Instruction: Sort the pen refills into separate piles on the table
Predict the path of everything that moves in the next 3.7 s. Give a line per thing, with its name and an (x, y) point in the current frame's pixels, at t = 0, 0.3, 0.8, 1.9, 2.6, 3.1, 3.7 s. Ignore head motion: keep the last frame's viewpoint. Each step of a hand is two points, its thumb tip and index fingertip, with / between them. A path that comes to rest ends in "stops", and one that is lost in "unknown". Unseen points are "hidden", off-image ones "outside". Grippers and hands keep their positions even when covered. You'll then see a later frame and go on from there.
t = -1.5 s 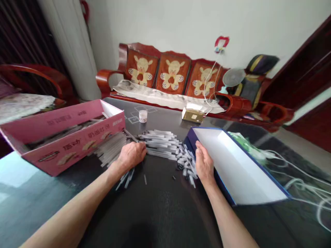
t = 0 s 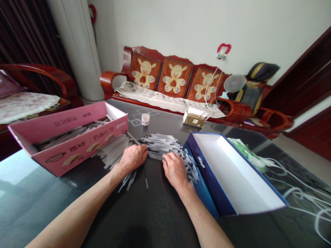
left hand: (147, 151)/(145, 152) (149, 151)/(147, 153) (158, 149)/(155, 155) (165, 154)/(163, 149) stops
right hand: (165, 160)/(162, 158) (164, 162)/(161, 161) (164, 157)/(161, 154) (170, 153)/(168, 153) (171, 151)/(168, 151) stops

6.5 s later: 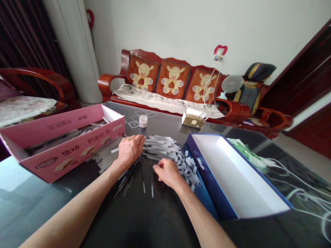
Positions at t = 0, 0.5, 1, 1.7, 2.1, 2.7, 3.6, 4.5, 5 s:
translucent pen barrel: (124, 147) (123, 147) (124, 148) (125, 148) (126, 148) (127, 148) (127, 147) (134, 147) (140, 150)
thin black pen refill: hidden hidden hidden hidden (186, 138) (146, 189) (146, 189) hidden hidden
left hand: (144, 139)/(142, 140) (144, 139)/(142, 140) (145, 140)/(143, 141) (146, 141)/(144, 142) (147, 141)/(145, 142) (147, 141)/(145, 142) (146, 141)/(145, 142) (150, 147)/(151, 145) (158, 155)/(159, 150)
right hand: (154, 167)/(154, 170) (160, 160)/(159, 163) (185, 159)/(185, 154) (186, 155)/(185, 153) (188, 143)/(188, 145) (160, 167)/(162, 167) (148, 194)/(148, 173) (155, 159)/(152, 158) (163, 152)/(162, 152)

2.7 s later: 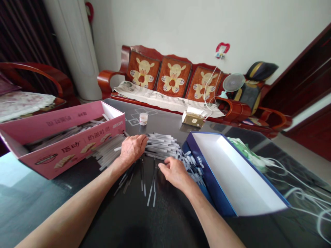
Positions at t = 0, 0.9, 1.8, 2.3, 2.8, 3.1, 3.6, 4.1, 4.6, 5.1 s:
translucent pen barrel: (127, 145) (127, 145) (134, 145) (141, 147) (139, 144) (138, 139) (130, 140) (153, 148) (152, 136) (162, 151)
left hand: (147, 139)/(146, 140) (147, 139)/(145, 140) (151, 145)/(151, 143) (159, 153)/(160, 148) (156, 152)/(156, 147) (151, 145)/(156, 141) (146, 140)/(150, 134) (156, 150)/(156, 149) (153, 136)/(156, 136) (162, 153)/(161, 149)
right hand: (161, 165)/(163, 165) (148, 192)/(148, 171) (156, 157)/(153, 156) (164, 150)/(163, 151) (163, 153)/(160, 152) (170, 154)/(167, 157) (151, 176)/(151, 182) (161, 149)/(160, 147) (156, 152)/(156, 152) (170, 146)/(166, 146)

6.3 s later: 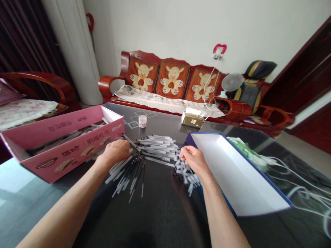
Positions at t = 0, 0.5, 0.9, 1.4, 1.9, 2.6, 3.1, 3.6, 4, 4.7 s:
translucent pen barrel: hidden hidden hidden (157, 152) (154, 148) (145, 154) stops
left hand: (127, 151)/(127, 153) (137, 152)/(134, 154) (143, 150)/(140, 153) (154, 148)/(149, 158) (158, 147)/(157, 149) (160, 158)/(159, 157) stops
right hand: (182, 150)/(180, 151) (190, 166)/(191, 168) (168, 163)/(168, 165) (163, 162)/(164, 161) (168, 157)/(164, 155) stops

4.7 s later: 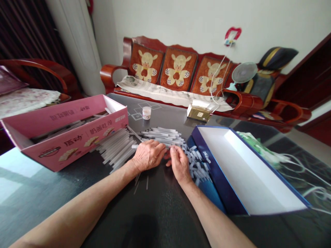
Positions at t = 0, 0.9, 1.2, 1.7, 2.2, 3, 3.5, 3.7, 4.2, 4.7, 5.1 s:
translucent pen barrel: (148, 147) (147, 147) (147, 147) (149, 147) (149, 148) (133, 135) (136, 136) (145, 131) (158, 133) (165, 144) (168, 144)
thin black pen refill: hidden hidden hidden hidden (170, 150) (175, 145) (147, 176) (147, 176) hidden hidden hidden
left hand: (165, 151)/(162, 150) (166, 151)/(162, 151) (165, 150)/(162, 150) (167, 153)/(165, 152) (167, 154)/(167, 150) (152, 137)/(156, 131) (153, 137)/(157, 132) (155, 140)/(162, 137) (160, 132)/(157, 131) (165, 149)/(166, 148) (168, 147)/(166, 145)
right hand: (172, 149)/(169, 148) (172, 148)/(168, 150) (173, 150)/(171, 147) (197, 152)/(194, 150) (172, 152)/(170, 154) (178, 152)/(176, 152) (156, 167)/(153, 169) (150, 171)/(146, 172) (178, 142)/(173, 144) (183, 141)/(182, 140) (174, 144)/(175, 140)

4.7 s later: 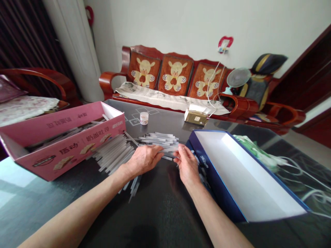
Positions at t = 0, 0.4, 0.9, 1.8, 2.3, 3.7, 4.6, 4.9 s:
left hand: (162, 154)/(163, 153) (165, 152)/(163, 151) (166, 154)/(162, 157) (144, 140)/(143, 145) (128, 145)/(126, 148) (156, 154)/(154, 157) stops
right hand: (179, 146)/(179, 145) (171, 149)/(172, 145) (171, 149)/(169, 149) (169, 155)/(165, 153) (158, 162)/(156, 158) (188, 158)/(188, 151) stops

